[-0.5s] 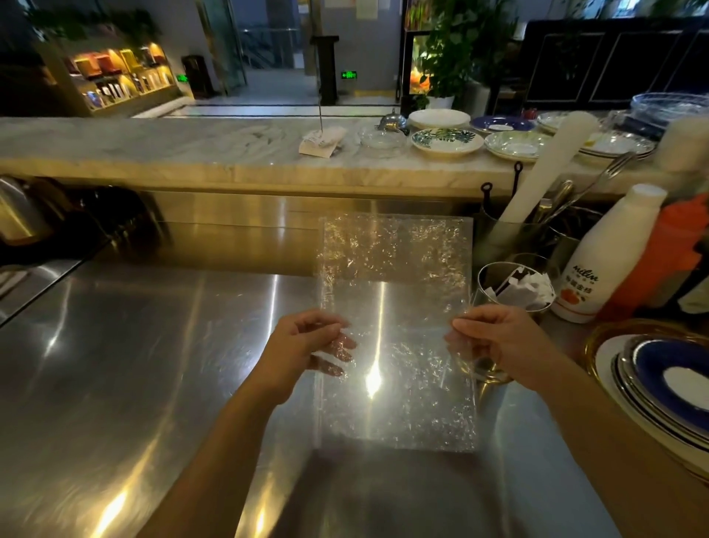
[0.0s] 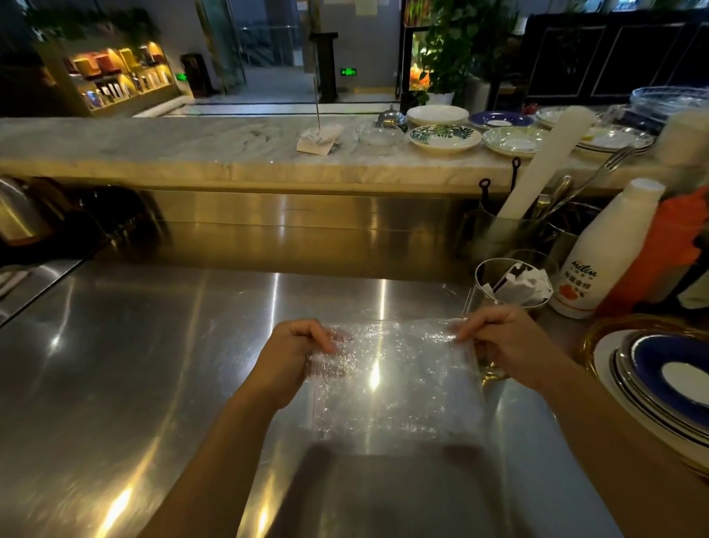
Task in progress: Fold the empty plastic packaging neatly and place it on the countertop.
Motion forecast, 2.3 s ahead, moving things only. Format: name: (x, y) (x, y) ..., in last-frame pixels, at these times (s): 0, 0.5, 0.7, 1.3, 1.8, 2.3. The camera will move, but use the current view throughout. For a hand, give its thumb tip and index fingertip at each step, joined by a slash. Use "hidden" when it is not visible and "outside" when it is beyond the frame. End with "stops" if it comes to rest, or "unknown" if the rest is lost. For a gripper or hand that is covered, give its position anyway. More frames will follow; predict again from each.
clear plastic packaging bag: (394, 383) (432, 418) (422, 406) (362, 373) (358, 387) (357, 358)
left hand: (316, 354)/(333, 354) (373, 353)/(372, 339) (409, 400)/(414, 379) (349, 371)/(342, 361) (329, 389)/(312, 363) (334, 375)/(330, 362)
right hand: (463, 332)/(456, 341) (445, 347)/(441, 342) (418, 346)/(383, 306) (386, 366)/(389, 342) (385, 370)/(382, 360) (372, 364)/(381, 356)

